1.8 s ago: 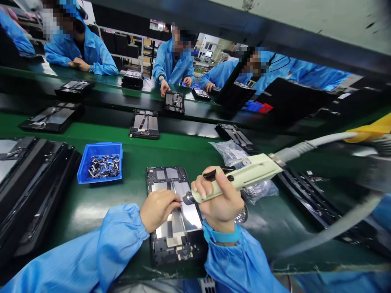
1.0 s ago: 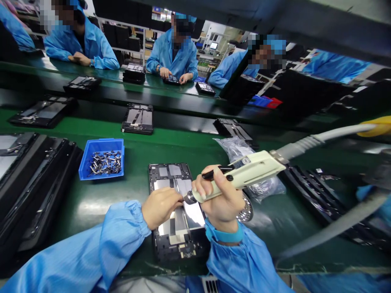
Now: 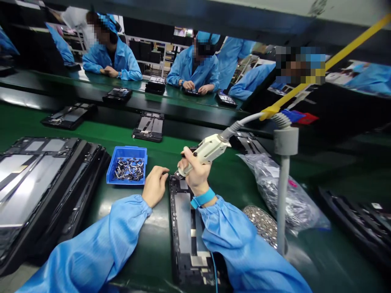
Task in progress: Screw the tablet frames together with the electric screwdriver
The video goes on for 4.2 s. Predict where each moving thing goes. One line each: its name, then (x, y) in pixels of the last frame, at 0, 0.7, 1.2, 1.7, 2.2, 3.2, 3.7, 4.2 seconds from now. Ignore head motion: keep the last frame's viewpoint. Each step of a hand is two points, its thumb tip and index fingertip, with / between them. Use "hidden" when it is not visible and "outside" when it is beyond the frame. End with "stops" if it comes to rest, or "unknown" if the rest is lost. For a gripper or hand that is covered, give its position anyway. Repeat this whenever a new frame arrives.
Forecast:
cream electric screwdriver: (205, 153) (205, 154) (203, 153) (195, 152) (193, 152) (198, 152) stops
left hand: (164, 175)/(169, 172) (174, 181)/(174, 184) (173, 182)/(174, 184) (165, 176)/(172, 175) (166, 178)/(172, 177) (169, 181)/(171, 183) (170, 181)/(173, 183) (170, 184)/(173, 176)
right hand: (184, 148)/(185, 161) (183, 149)/(184, 161) (181, 150)/(183, 162) (176, 148)/(178, 162) (174, 149)/(176, 160) (176, 149)/(179, 162) stops

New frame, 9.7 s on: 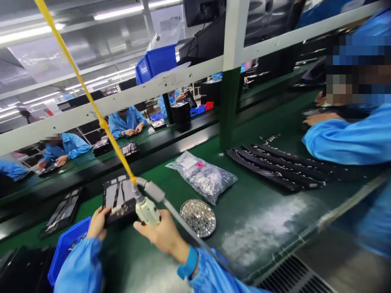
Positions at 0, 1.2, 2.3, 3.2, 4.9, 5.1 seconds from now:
cream electric screwdriver: (148, 214) (188, 191) (180, 195) (113, 263) (189, 200) (187, 200)
black tablet frame stack: (120, 200) (134, 254) stops
small metal bracket: hidden hidden hidden hidden (138, 246) (127, 238)
left hand: (118, 213)/(118, 210) (175, 219)/(174, 218) (90, 240)/(92, 238) (83, 232)/(85, 229) (138, 240)/(139, 245) (124, 233)/(125, 234)
right hand: (139, 220)/(146, 225) (171, 196)/(182, 204) (164, 198)/(174, 210) (98, 282)/(107, 279) (169, 199)/(178, 210) (168, 200)/(176, 211)

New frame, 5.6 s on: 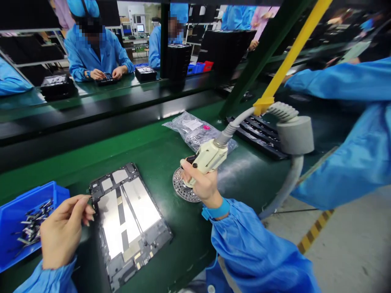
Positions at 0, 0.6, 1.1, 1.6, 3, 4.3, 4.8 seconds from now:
cream electric screwdriver: (208, 159) (217, 156) (118, 152) (78, 159) (166, 173) (150, 177) (150, 177)
black tablet frame stack: (129, 221) (129, 221) (129, 221) (134, 226) (108, 172) (75, 145) (75, 145)
clear plastic bag of metal parts: (197, 132) (197, 132) (197, 132) (197, 132) (197, 132) (227, 143) (196, 191)
small metal bracket: (90, 198) (91, 186) (100, 185) (102, 185) hidden hidden hidden
left hand: (90, 197)/(89, 197) (86, 185)/(90, 184) (98, 186)/(101, 184) (98, 185)/(105, 184) (120, 193)/(128, 183) unknown
right hand: (181, 161)/(189, 177) (186, 156)/(187, 159) (83, 165)/(103, 174) (46, 169)/(67, 174) (145, 204)/(157, 196) (256, 147)/(246, 135) unknown

